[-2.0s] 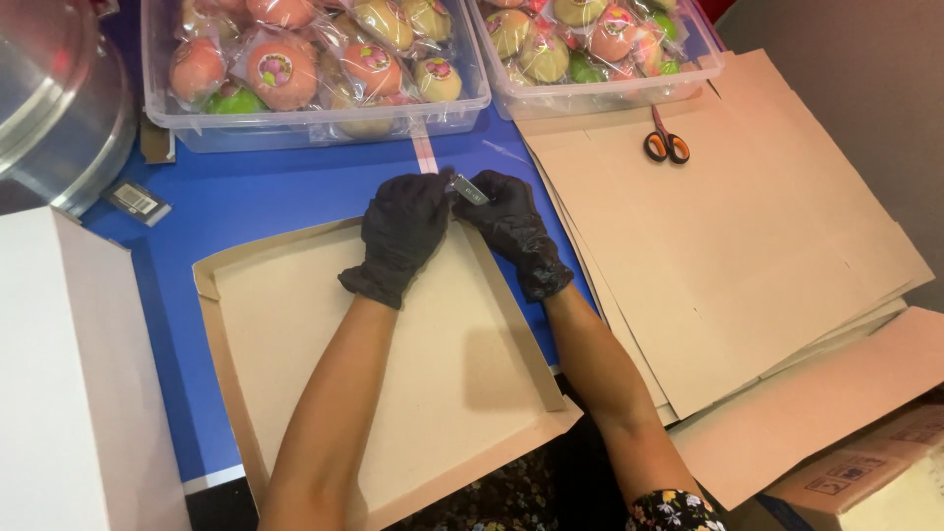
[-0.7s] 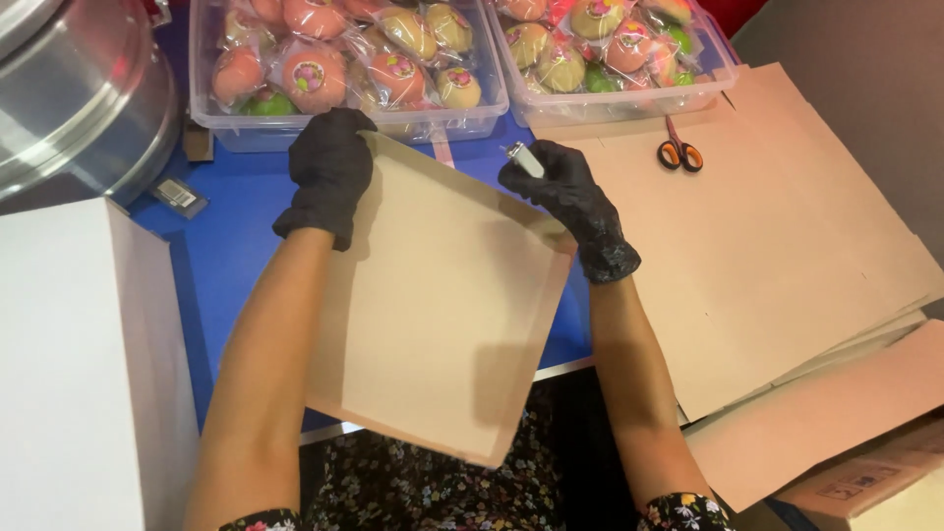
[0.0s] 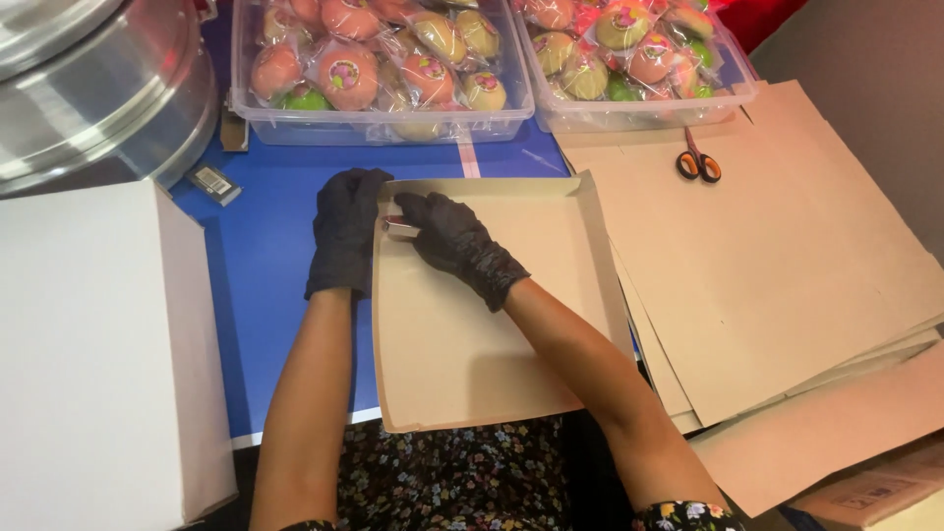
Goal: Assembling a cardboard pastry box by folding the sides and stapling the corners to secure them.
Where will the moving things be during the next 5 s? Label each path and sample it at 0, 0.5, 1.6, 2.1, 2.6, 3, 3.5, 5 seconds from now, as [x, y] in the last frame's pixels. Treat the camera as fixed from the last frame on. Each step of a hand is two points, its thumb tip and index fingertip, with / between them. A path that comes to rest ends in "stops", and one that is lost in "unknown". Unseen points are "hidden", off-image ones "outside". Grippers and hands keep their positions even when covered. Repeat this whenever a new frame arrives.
small red and metal stapler: [401, 227] [399, 232] [394, 201] [399, 203] [400, 245] [397, 231] [399, 215] [452, 275]
right hand: [420, 236]/[400, 203] [413, 245]/[399, 205] [403, 214]/[403, 186] [404, 218]/[401, 187] [416, 249]/[394, 225] [392, 204]/[402, 222] [386, 223]/[386, 205] [453, 265]/[435, 279]

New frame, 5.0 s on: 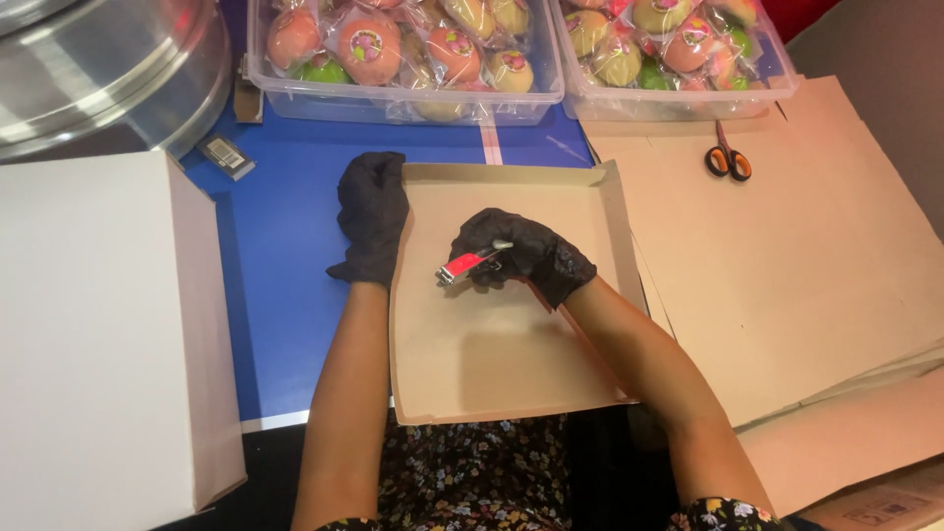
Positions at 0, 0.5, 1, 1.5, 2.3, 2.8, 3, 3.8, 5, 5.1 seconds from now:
small red and metal stapler: [472, 264] [466, 249] [426, 243] [446, 246] [448, 246] stops
right hand: [474, 254]/[454, 267] [470, 249]/[451, 243] [426, 255]/[419, 232] [439, 253]/[434, 237] [408, 173]/[412, 166] [411, 175]/[414, 167] [419, 171]/[420, 154] [583, 158]/[594, 137] [469, 266]/[472, 257] [475, 257]/[470, 255]

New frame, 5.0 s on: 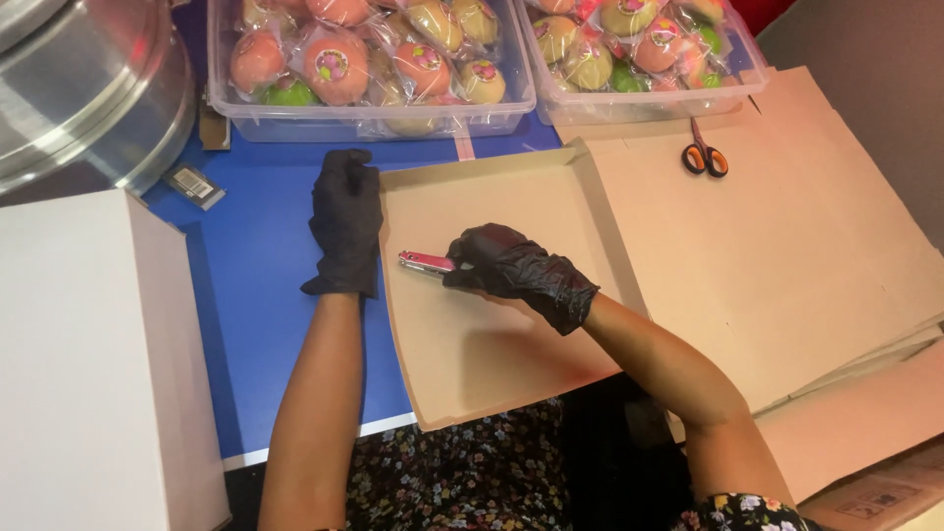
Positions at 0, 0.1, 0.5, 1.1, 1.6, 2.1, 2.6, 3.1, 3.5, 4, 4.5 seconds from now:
small red and metal stapler: [431, 264] [435, 261] [488, 198] [475, 191] [464, 194] [458, 237] [464, 208] [430, 169] [409, 175] [406, 159] [396, 166]
left hand: [362, 171]/[365, 158] [366, 172]/[366, 160] [365, 177]/[364, 164] [368, 176]/[366, 163] [368, 173]/[367, 162] [370, 174]/[369, 165] [372, 173]/[371, 165] [371, 174]/[370, 165] [370, 174]/[368, 164] [364, 170]/[366, 158] [393, 205]/[387, 169]
right hand: [450, 279]/[453, 269] [456, 269]/[451, 267] [488, 213]/[476, 200] [493, 164]/[458, 180] [429, 195]/[455, 186] [425, 285]/[426, 252] [439, 211]/[448, 244] [395, 193]/[406, 151] [401, 175]/[399, 153] [386, 181]/[397, 164] [377, 180]/[393, 174]

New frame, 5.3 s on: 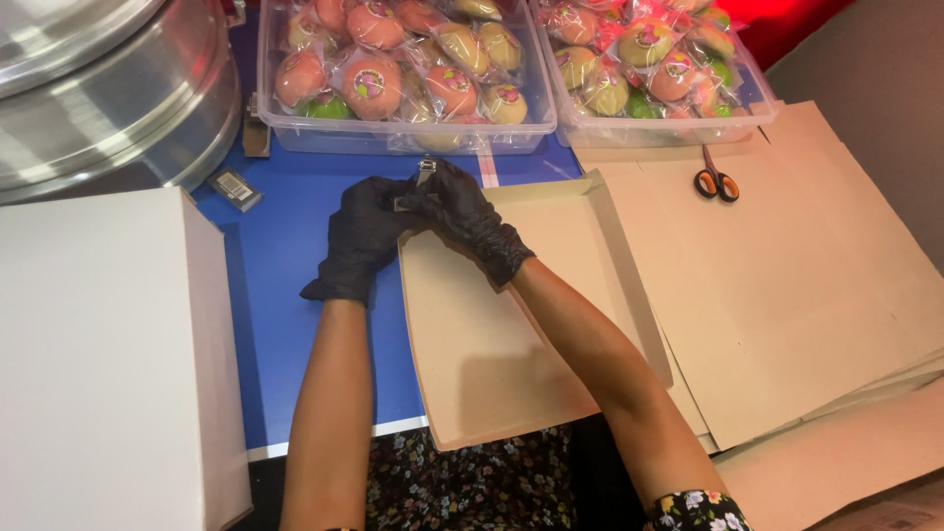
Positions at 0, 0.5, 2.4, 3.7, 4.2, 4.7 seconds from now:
brown cardboard box tray: [524, 313] [524, 316] [473, 313] [431, 342] [426, 348] [410, 355]
small red and metal stapler: [417, 183] [418, 182] [604, 169] [545, 188] [547, 192] [528, 207]
left hand: [423, 219]/[410, 186] [425, 213]/[411, 185] [424, 136]/[416, 139] [523, 213]/[510, 212] [503, 198]/[503, 194] [508, 204]/[505, 196]
right hand: [402, 201]/[414, 191] [406, 194]/[412, 192] [568, 174]/[581, 167] [531, 201]/[535, 193] [528, 209]/[537, 195] [502, 229]/[507, 194]

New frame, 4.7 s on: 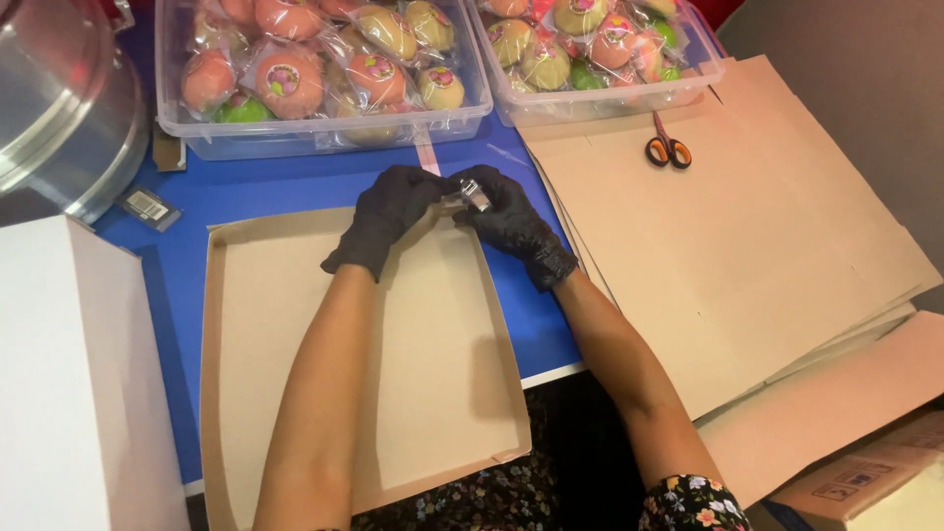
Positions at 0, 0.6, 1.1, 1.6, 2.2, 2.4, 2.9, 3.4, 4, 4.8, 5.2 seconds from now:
brown cardboard box tray: [361, 361] [352, 329] [449, 333] [444, 336] [447, 335] [445, 331] [449, 360] [455, 370] [456, 361] [438, 335] [444, 342]
small red and metal stapler: [472, 195] [469, 188] [448, 226] [425, 216] [483, 214] [510, 215] [465, 207] [364, 199] [355, 197] [408, 150] [464, 161]
left hand: [448, 194]/[448, 185] [384, 166]/[393, 149] [336, 201]/[353, 184] [340, 213]/[336, 179] [327, 217]/[325, 182] [324, 214]/[316, 183] [357, 221]/[350, 180] [362, 213]/[307, 146] [351, 214]/[322, 164] [360, 200]/[368, 183] [413, 195]/[418, 187]
right hand: [447, 220]/[448, 182] [447, 217]/[453, 190] [446, 216]/[450, 209] [439, 226]/[439, 212] [492, 226]/[491, 206] [521, 227]/[526, 211] [459, 227]/[467, 190] [368, 220]/[356, 197] [359, 214]/[345, 180] [412, 166]/[402, 142] [461, 179]/[465, 163]

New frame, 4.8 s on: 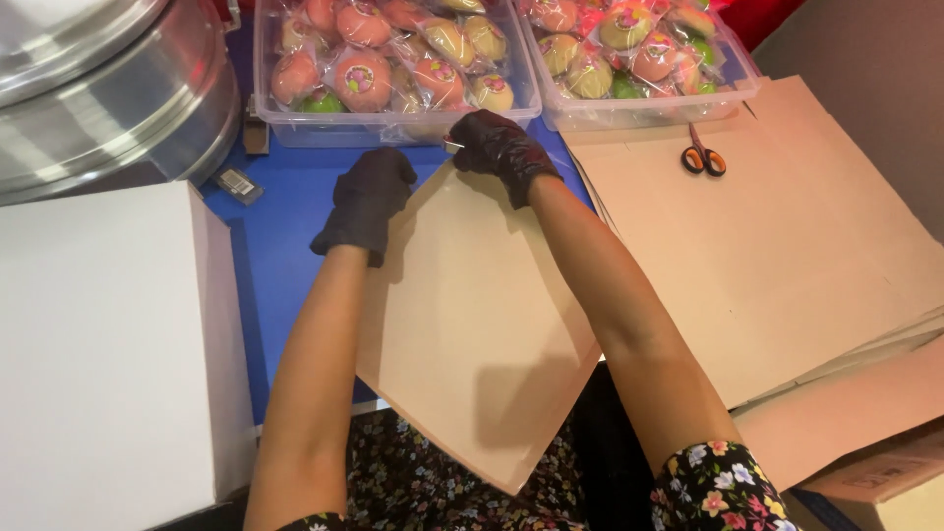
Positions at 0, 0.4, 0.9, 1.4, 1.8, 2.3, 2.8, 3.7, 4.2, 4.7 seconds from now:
brown cardboard box tray: [472, 317] [477, 324] [425, 327] [424, 335] stops
small red and metal stapler: [454, 146] [505, 157] [499, 177] [512, 161] [510, 167] [514, 175] [512, 177] [548, 179] [538, 175] [512, 168]
left hand: [411, 187]/[418, 172] [457, 185]/[462, 179] [479, 187]/[477, 187] [481, 199]/[480, 184] [482, 203]/[478, 189] [485, 200]/[483, 174] [487, 199]/[482, 177] [483, 201]/[477, 189] [485, 198]/[479, 190] [495, 197]/[483, 178]
right hand: [457, 160]/[448, 139] [501, 174]/[506, 160] [496, 195]/[498, 172] [497, 172]/[501, 164] [492, 183]/[496, 173] [489, 189]/[493, 181] [490, 193]/[493, 182] [562, 147]/[534, 154] [521, 146]/[519, 165] [478, 181]/[491, 175]

